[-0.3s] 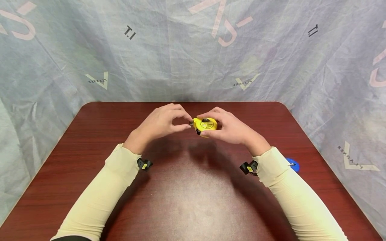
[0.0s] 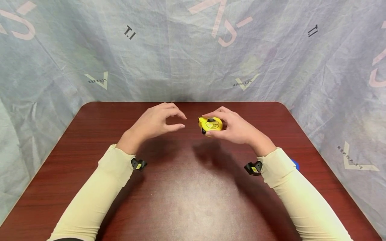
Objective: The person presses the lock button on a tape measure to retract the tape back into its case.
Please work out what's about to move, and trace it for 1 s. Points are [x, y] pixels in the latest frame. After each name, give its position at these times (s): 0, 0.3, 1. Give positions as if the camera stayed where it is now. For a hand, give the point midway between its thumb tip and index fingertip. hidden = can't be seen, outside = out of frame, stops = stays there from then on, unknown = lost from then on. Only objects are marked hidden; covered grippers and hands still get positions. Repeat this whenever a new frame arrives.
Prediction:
yellow tape measure: [210, 125] [221, 127] [262, 132]
left hand: [184, 124] [170, 125] [129, 130]
right hand: [205, 127] [215, 128] [258, 133]

